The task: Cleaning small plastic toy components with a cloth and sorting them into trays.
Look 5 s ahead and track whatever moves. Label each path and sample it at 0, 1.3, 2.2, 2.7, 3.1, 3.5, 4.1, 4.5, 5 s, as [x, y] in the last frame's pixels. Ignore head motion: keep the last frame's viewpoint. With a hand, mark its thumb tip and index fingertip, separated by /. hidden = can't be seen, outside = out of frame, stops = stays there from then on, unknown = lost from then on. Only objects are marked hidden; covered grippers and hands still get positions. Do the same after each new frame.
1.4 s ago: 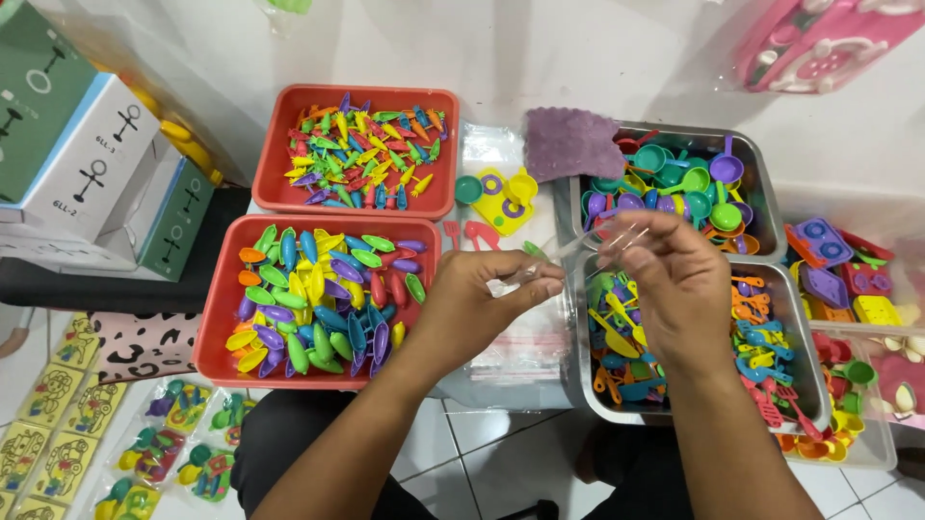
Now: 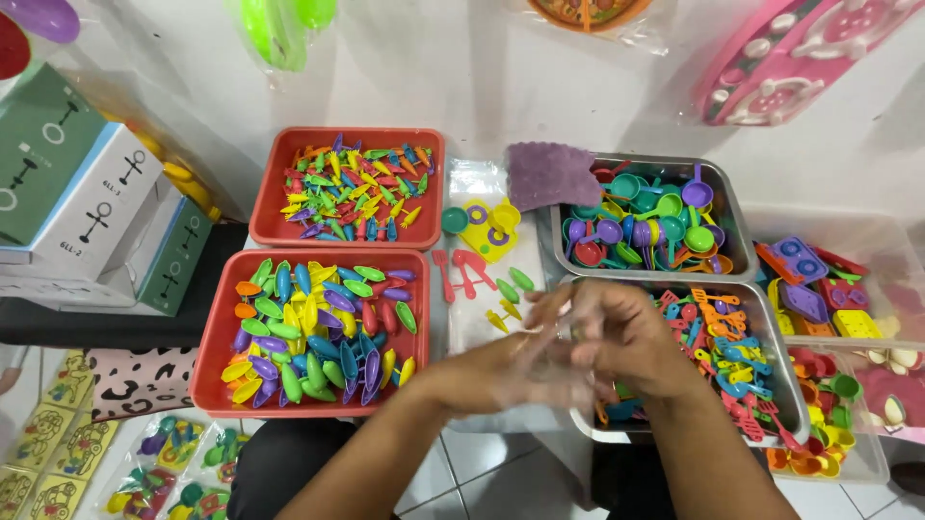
yellow toy stove with purple burners: [487, 231] [478, 225] [535, 219] [515, 271] [584, 295] [600, 237] [599, 248] [570, 256] [567, 257]
clear plastic bag: [549, 351] [421, 287] [418, 294] [495, 318] [516, 274] [517, 270] [535, 301] [545, 314] [547, 308]
left hand: [579, 399]/[607, 396] [433, 252]/[435, 240] [427, 262]/[437, 244] [487, 286]/[496, 268] [497, 286]/[507, 274] [497, 283]/[508, 271] [518, 314]/[521, 308] [526, 323]/[530, 315] [523, 312]/[532, 306]
right hand: [571, 367]/[588, 345] [497, 259]/[522, 229] [553, 278]/[596, 214] [531, 315]/[549, 249] [612, 301]/[587, 285] [627, 258]/[612, 239] [631, 272]/[632, 241] [606, 275]/[614, 238] [606, 275]/[610, 244]

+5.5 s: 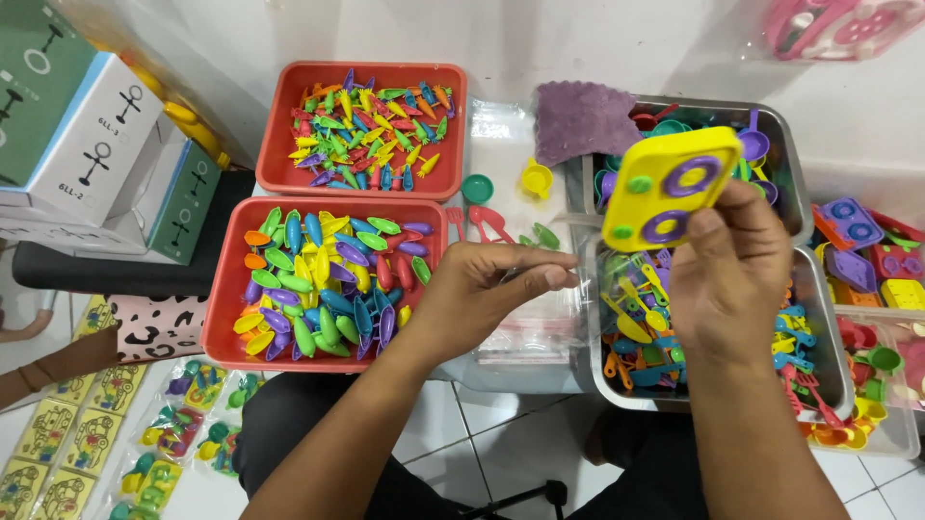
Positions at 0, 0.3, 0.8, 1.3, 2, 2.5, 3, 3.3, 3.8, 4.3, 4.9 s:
yellow toy stove with purple burners: [669, 188] [630, 209] [602, 223] [601, 241] [572, 283] [576, 280] [557, 283] [557, 287] [561, 286] [557, 292] [545, 291]
clear plastic bag: [590, 272] [583, 272] [581, 283] [582, 282] [569, 293] [573, 274] [564, 279] [558, 284] [564, 275] [564, 268] [570, 257]
left hand: [558, 278]/[571, 262] [557, 280]/[570, 265] [553, 274]/[564, 257] [553, 280]/[568, 273] [558, 280]/[574, 273] [557, 273]/[575, 255] [547, 270]/[565, 259] [545, 263]/[565, 251] [551, 277]/[559, 245] [555, 276]/[562, 256] [548, 253]/[555, 231]
right hand: [695, 223]/[704, 187] [665, 235]/[685, 203] [644, 241]/[662, 190] [648, 248]/[646, 214] [580, 298]/[589, 243] [579, 308]/[572, 240] [606, 277]/[614, 263] [591, 284]/[599, 274] [602, 279]/[605, 266] [588, 285]/[593, 240] [581, 288]/[578, 279]

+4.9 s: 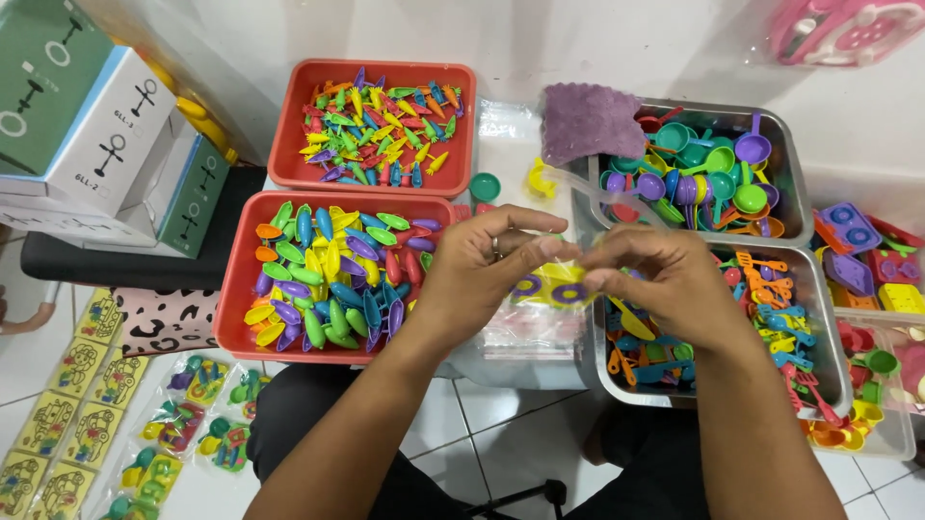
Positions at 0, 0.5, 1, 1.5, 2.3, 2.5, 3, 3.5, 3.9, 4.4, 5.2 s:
yellow toy stove with purple burners: [551, 285] [566, 277] [590, 280] [580, 286] [545, 274] [564, 277] [587, 265] [564, 266] [563, 270] [549, 268] [539, 290]
clear plastic bag: [575, 251] [597, 248] [629, 213] [636, 204] [567, 190] [560, 179] [584, 159] [609, 158] [596, 148] [584, 181] [567, 232]
left hand: [555, 246]/[562, 225] [563, 258]/[571, 217] [571, 270]/[586, 237] [577, 286]/[592, 250] [540, 244]/[556, 217] [545, 237]/[556, 213] [560, 253]/[571, 219] [558, 240]/[567, 234] [551, 224]/[568, 212] [559, 225]/[572, 219] [545, 218]/[563, 206]
right hand: [586, 282]/[583, 274] [598, 270]/[606, 261] [625, 269]/[630, 264] [634, 247]/[636, 235] [582, 281]/[581, 252] [596, 266]/[590, 248] [630, 231]/[624, 224] [600, 259]/[605, 244] [600, 276]/[609, 219] [594, 258]/[593, 240] [568, 299]/[564, 275]

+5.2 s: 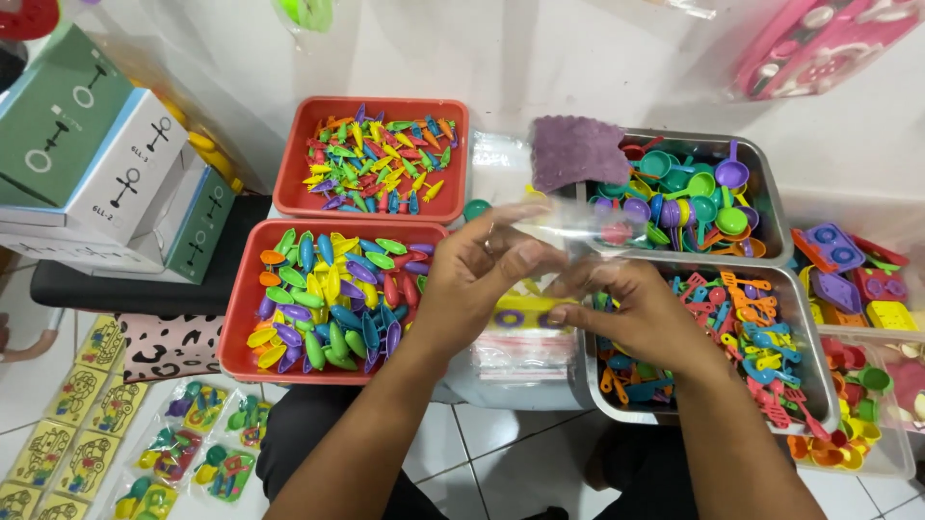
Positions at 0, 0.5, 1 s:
yellow toy stove with purple burners: [532, 312] [509, 388] [513, 386]
clear plastic bag: [556, 257] [515, 308] [520, 303]
left hand: [534, 244]/[551, 233] [524, 254]/[535, 239] [503, 260]/[516, 241]
right hand: [560, 320]/[556, 298] [544, 331]/[535, 309] [590, 254]/[585, 239]

